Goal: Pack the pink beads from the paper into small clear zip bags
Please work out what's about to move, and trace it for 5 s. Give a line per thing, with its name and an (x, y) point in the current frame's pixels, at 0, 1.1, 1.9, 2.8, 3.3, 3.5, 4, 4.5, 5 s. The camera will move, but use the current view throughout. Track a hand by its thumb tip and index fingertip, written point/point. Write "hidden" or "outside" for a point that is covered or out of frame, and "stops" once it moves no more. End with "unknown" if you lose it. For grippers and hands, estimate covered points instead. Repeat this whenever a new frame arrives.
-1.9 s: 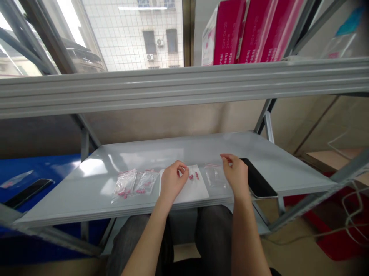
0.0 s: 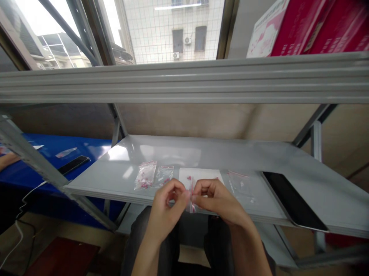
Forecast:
clear zip bag for pink beads: (191, 196) (202, 203) (211, 191) (198, 209) (203, 207) (205, 208) (212, 227) (203, 212) (191, 195)
left hand: (187, 188)/(185, 196) (193, 197)/(192, 210) (203, 209)/(197, 183) (197, 194)/(203, 194) (199, 225)/(207, 190) (203, 239)/(213, 196) (196, 235)/(203, 182) (203, 215)/(202, 186) (189, 192)/(190, 174)
right hand: (190, 199)/(196, 203) (199, 203)/(202, 210) (214, 196)/(217, 202) (201, 204)/(197, 197) (212, 199)/(206, 206) (216, 198)/(214, 208) (212, 208)/(210, 221) (213, 205)/(201, 210) (214, 187)/(204, 182)

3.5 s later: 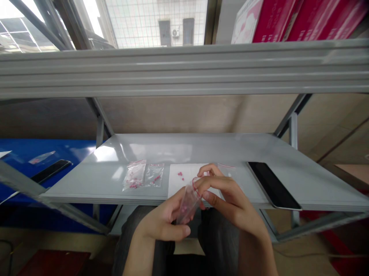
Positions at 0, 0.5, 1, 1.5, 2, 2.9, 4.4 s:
clear zip bag for pink beads: (189, 204) (192, 224) (186, 209) (173, 193) (162, 169) (168, 170) (194, 182)
left hand: (191, 233)/(201, 189) (182, 231)/(191, 177) (191, 210)/(190, 181) (177, 189)/(177, 171) (172, 173)/(179, 160) (170, 172)/(179, 166) (198, 187)/(194, 167)
right hand: (203, 192)/(200, 202) (199, 202)/(196, 215) (200, 198)/(188, 205) (200, 181)/(189, 178) (194, 168)/(188, 168) (184, 180)/(184, 177) (196, 178)/(197, 181)

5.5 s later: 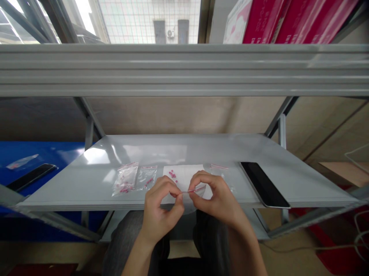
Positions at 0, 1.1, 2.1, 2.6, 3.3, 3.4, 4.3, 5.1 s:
clear zip bag for pink beads: (184, 207) (220, 185) (223, 180) stops
clear zip bag for pink beads: (146, 178) (146, 178) (146, 178) (142, 181) (170, 191) (173, 191) (178, 219) (190, 214)
left hand: (182, 195)/(181, 202) (204, 171)/(204, 176) (168, 178)/(170, 176) (146, 189)/(152, 188) (163, 198)/(170, 195) (163, 195)/(169, 192) (182, 209)/(181, 228) (193, 228)/(189, 189)
right hand: (193, 193)/(190, 194) (229, 169)/(229, 172) (217, 165)/(206, 158) (158, 192)/(148, 190) (184, 182)/(188, 185) (186, 185)/(189, 187) (179, 223)/(187, 221) (197, 216)/(198, 222)

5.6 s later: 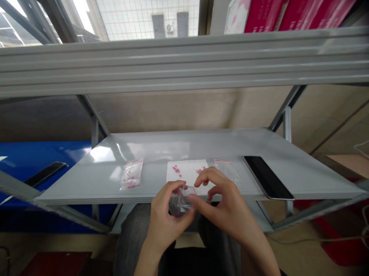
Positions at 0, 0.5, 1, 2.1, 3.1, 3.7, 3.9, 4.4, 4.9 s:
clear zip bag for pink beads: (181, 202) (175, 197) (180, 199) (176, 204) (189, 162) (192, 166) (194, 166) (199, 170) (205, 207)
left hand: (189, 202)/(185, 185) (185, 195)/(181, 180) (191, 207)/(193, 193) (182, 200)/(179, 181) (190, 170)/(197, 161) (190, 171)/(199, 164) (190, 169)/(198, 164) (202, 173)/(203, 152) (194, 185)/(191, 191)
right hand: (192, 198)/(194, 189) (186, 194)/(184, 201) (186, 203)/(186, 203) (189, 197)/(180, 198) (202, 180)/(199, 184) (202, 181)/(198, 185) (202, 181)/(200, 185) (199, 172)/(198, 166) (202, 188)/(202, 194)

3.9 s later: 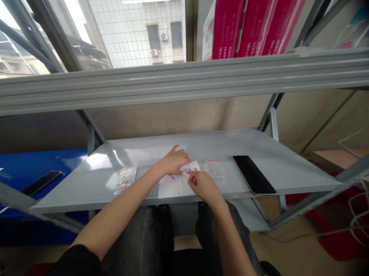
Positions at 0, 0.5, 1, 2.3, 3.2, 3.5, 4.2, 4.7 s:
clear zip bag for pink beads: (184, 168) (185, 171) (189, 204) (181, 209) (202, 208) (216, 174) stops
left hand: (181, 171)/(189, 166) (189, 174)/(189, 154) (180, 184)/(179, 191) (174, 192)/(170, 203) (194, 187)/(195, 192) (209, 159)/(211, 162) (212, 164)/(213, 162) (211, 167)/(214, 164)
right hand: (193, 182)/(190, 185) (185, 172)/(186, 167) (188, 187)/(188, 193) (188, 195)/(189, 197) (202, 181)/(208, 186) (220, 158)/(219, 158) (218, 161)/(217, 155) (218, 162)/(216, 161)

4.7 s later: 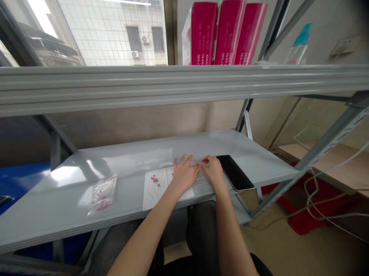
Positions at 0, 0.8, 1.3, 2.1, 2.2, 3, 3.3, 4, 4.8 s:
clear zip bag with pink beads: (103, 194) (99, 195) (135, 186) (144, 197) (146, 210) (155, 212) (155, 219) (153, 206) (145, 219)
pile of zip bags with pink beads: (101, 198) (96, 200) (133, 188) (130, 190) stops
left hand: (198, 170)/(200, 166) (80, 193)/(75, 187) (129, 183)/(130, 177) (139, 192)/(146, 183) (147, 197)/(154, 188) (143, 198)/(143, 189) (163, 207)/(153, 230) (148, 212)/(145, 227) (156, 222)/(155, 199)
right hand: (203, 164)/(202, 163) (111, 209)/(102, 195) (137, 201)/(130, 196) (155, 192)/(155, 187) (157, 200)/(160, 202) (156, 219)/(161, 215) (152, 232)/(161, 221) (165, 207)/(169, 211) (159, 208)/(161, 212)

